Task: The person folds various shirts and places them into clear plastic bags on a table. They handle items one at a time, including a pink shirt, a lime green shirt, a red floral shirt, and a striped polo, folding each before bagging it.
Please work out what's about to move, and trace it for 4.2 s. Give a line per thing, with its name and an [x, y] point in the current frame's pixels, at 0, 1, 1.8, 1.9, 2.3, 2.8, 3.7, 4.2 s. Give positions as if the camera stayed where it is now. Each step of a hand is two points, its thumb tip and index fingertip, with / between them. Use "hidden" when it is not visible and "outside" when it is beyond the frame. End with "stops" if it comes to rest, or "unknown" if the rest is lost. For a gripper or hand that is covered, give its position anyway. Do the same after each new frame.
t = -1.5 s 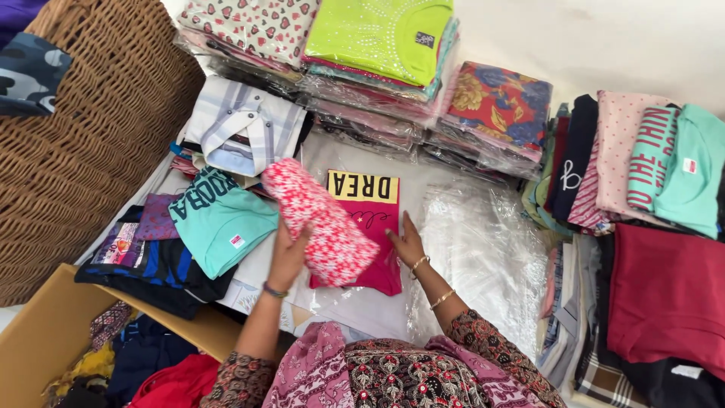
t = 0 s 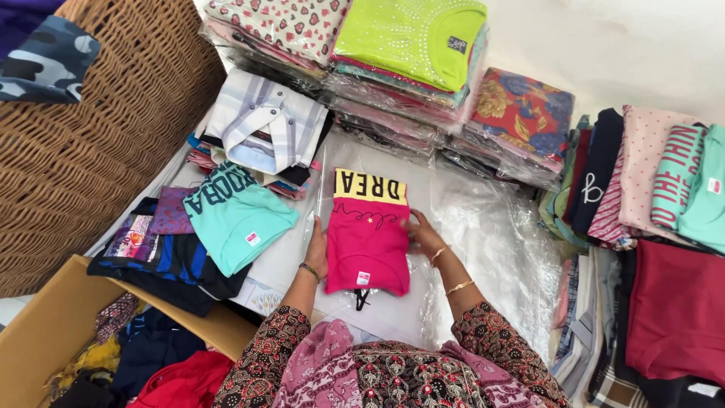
pink DREAM t-shirt: [368, 232] [437, 255] [386, 228] [392, 226] [476, 231] [519, 271] [429, 300] [440, 295]
red floral garment: hidden [393, 235] [385, 217] [395, 219] [513, 214] [569, 269] [416, 288] [427, 277]
clear plastic bag: [374, 227] [374, 227] [374, 227] [374, 227] [387, 248] [406, 261] [387, 259] [456, 324]
left hand: [318, 216]/[349, 218] [347, 234]/[356, 221] [406, 291]/[398, 273] [399, 293]/[396, 275] [356, 269]/[360, 264] [371, 264]/[372, 263] [370, 260]/[375, 254] [394, 274]/[407, 263]
right hand: [400, 222]/[405, 207] [422, 223]/[398, 218] [377, 247]/[384, 231] [388, 241]/[391, 228] [471, 233]/[473, 224] [512, 278]/[514, 265] [439, 330]/[431, 299] [434, 317]/[432, 285]

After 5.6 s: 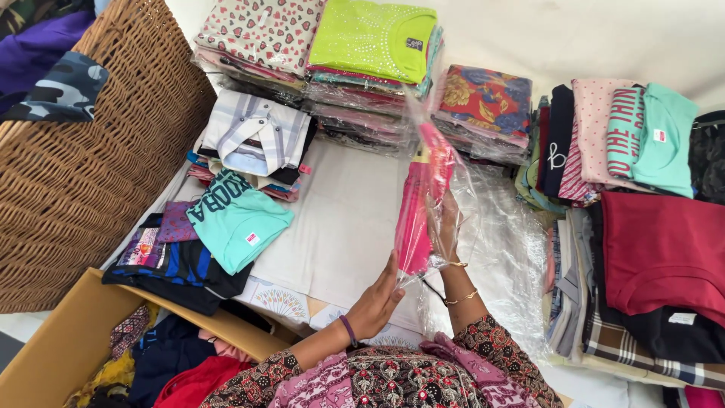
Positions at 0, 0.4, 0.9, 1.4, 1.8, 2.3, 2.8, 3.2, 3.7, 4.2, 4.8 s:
pink DREAM t-shirt: [421, 202] [375, 228] [382, 227] [386, 215] [386, 213] [398, 207] [397, 204] [384, 224] [397, 279] [402, 300] [394, 288]
red floral garment: hidden [363, 221] [365, 224] [366, 215] [362, 213] [370, 215] [369, 211] [381, 213] [392, 277] [403, 292] [383, 282]
clear plastic bag: [428, 193] [371, 235] [369, 238] [373, 228] [370, 226] [373, 221] [373, 220] [384, 217] [397, 273] [402, 291] [394, 285]
left hand: [403, 290]/[391, 250] [387, 295]/[352, 259] [357, 306]/[346, 271] [361, 303]/[344, 274] [354, 299]/[332, 269] [346, 273]/[363, 247] [342, 271]/[359, 252] [355, 228]/[359, 220] [328, 288]/[349, 287] [331, 285]/[343, 287] [339, 313]/[345, 291]
right hand: [428, 202]/[429, 188] [371, 240]/[382, 216] [368, 270]/[364, 247] [381, 243]/[382, 224] [363, 234]/[372, 208] [419, 267]/[426, 240] [426, 261]/[407, 239] [446, 233]/[433, 226] [480, 266]/[453, 261] [483, 280]/[477, 270] [448, 280]/[439, 282]

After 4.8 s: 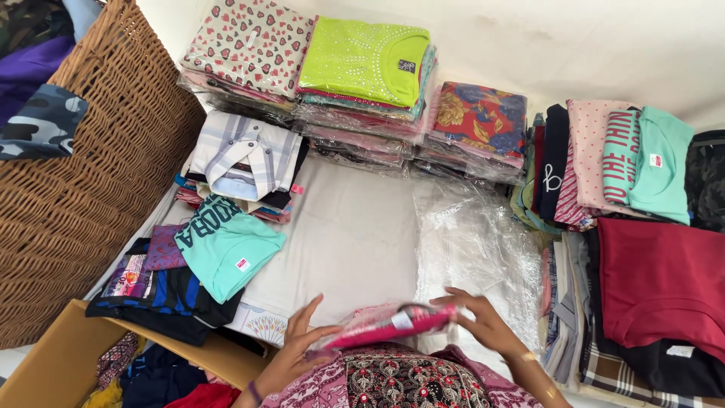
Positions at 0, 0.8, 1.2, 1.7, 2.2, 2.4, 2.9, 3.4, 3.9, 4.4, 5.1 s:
pink DREAM t-shirt: [391, 329] [362, 255] [360, 255] [357, 260] [352, 270] [355, 268] [513, 95] [492, 104] [490, 116] stops
clear plastic bag: [391, 324] [360, 256] [361, 256] [358, 261] [352, 270] [355, 268] [513, 94] [492, 104] [490, 116] stops
clear plastic bag: hidden hidden hidden hidden hidden hidden hidden hidden [482, 254] [490, 218] [379, 266]
left hand: [334, 351]/[340, 326] [356, 233]/[346, 211] [369, 242]/[365, 214] [315, 252]/[295, 229] [312, 309]/[294, 304] [326, 304]/[303, 296] [414, 208]/[387, 162] [379, 270]/[374, 256] [356, 294]/[356, 283] [375, 309]/[377, 297] [339, 259]/[347, 258]
right hand: [446, 313]/[437, 314] [381, 217]/[398, 194] [363, 228]/[366, 205] [385, 241]/[406, 234] [394, 251]/[389, 254] [392, 254]/[389, 256] [571, 128]/[558, 112] [525, 143]/[514, 133] [471, 229]/[495, 214] [500, 248]/[489, 240] [410, 257]/[424, 221]

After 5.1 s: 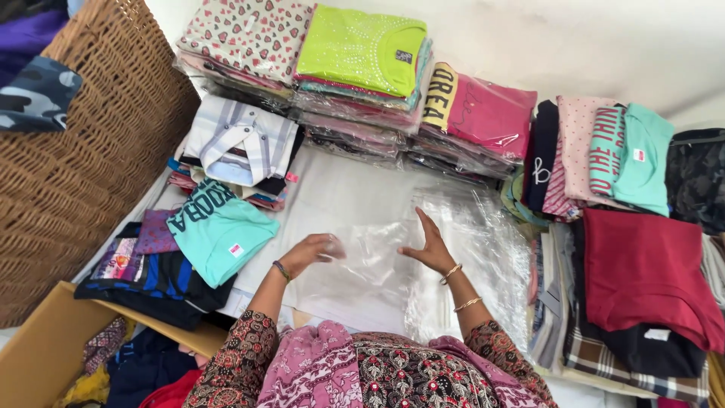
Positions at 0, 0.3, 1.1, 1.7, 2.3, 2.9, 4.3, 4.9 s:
clear plastic bag: [372, 252] [364, 235] [359, 210] [359, 210] [359, 210] [359, 210] [303, 196] [326, 194]
white striped polo shirt: [240, 139] [240, 139] [244, 138] [247, 120] [382, 220] [370, 224] [367, 232] [408, 265]
left hand: [332, 244]/[341, 244] [314, 237]/[322, 222] [266, 144]/[265, 143] [248, 124]/[248, 112] [311, 239]/[333, 229] [357, 260]/[356, 244] [292, 236]/[288, 218] [371, 233]/[368, 211]
right hand: [402, 243]/[417, 209] [405, 232]/[405, 230] [355, 281]/[350, 257] [371, 233]/[355, 232] [395, 213]/[387, 199] [364, 252]/[364, 247] [385, 258]/[388, 246] [439, 295]/[437, 272]

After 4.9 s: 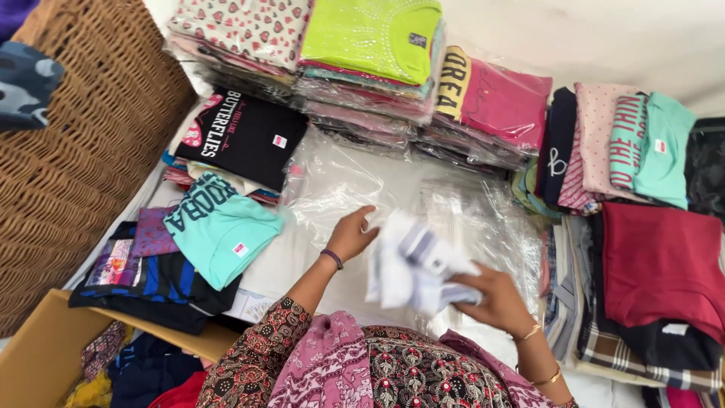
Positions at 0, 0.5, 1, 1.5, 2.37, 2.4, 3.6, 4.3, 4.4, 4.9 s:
clear plastic bag: [331, 193] [354, 199] [380, 201] [378, 224] [396, 197] [398, 191] [407, 299] [385, 305] [385, 307] [368, 246]
white striped polo shirt: [419, 266] [408, 268] [399, 227] [378, 224] [387, 199] [390, 196] [407, 304] [384, 310] [384, 312] [368, 246]
left hand: [378, 233]/[374, 209] [402, 235]/[411, 219] [430, 258]/[443, 233] [425, 281]/[430, 252] [374, 219]/[382, 207] [376, 213]/[384, 202] [347, 299]/[366, 309] [338, 313]/[350, 300] [323, 318]/[345, 308] [331, 226]/[311, 212]
right hand: [454, 300]/[452, 276] [436, 296]/[429, 271] [416, 279]/[422, 261] [392, 276]/[396, 254] [434, 266]/[471, 234] [423, 268]/[470, 229] [469, 287]/[455, 292] [438, 318]/[416, 302] [432, 319]/[416, 302] [405, 225]/[414, 218]

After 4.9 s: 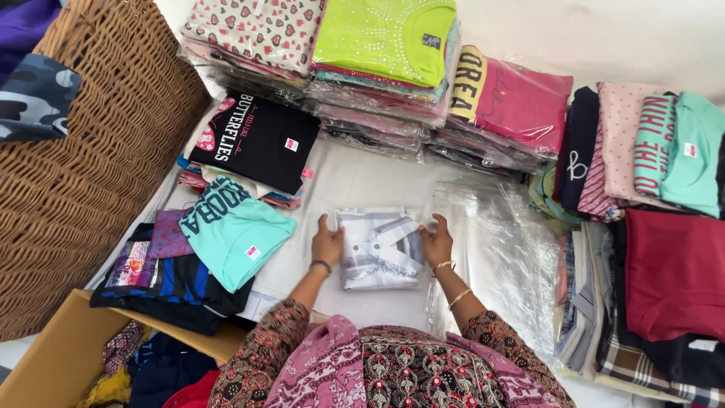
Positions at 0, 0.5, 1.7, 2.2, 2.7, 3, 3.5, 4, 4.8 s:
clear plastic bag: [379, 249] [378, 253] [379, 249] [378, 248] [378, 256] [386, 238] [389, 239] [544, 59] [515, 89]
white striped polo shirt: [379, 249] [378, 253] [379, 249] [378, 248] [378, 256] [386, 238] [389, 239] [544, 59] [515, 89]
left hand: [342, 229]/[323, 214] [379, 237]/[370, 212] [377, 235]/[368, 210] [377, 236]/[368, 211] [353, 223]/[345, 219] [361, 205]/[340, 183] [383, 275]/[374, 233] [363, 265]/[355, 236] [362, 260]/[354, 235]
right hand: [417, 229]/[427, 222] [381, 231]/[389, 208] [380, 231]/[390, 207] [383, 234]/[393, 210] [409, 234]/[413, 224] [417, 234]/[414, 233] [419, 230]/[417, 231] [579, 99]/[577, 86] [571, 85]/[574, 72]

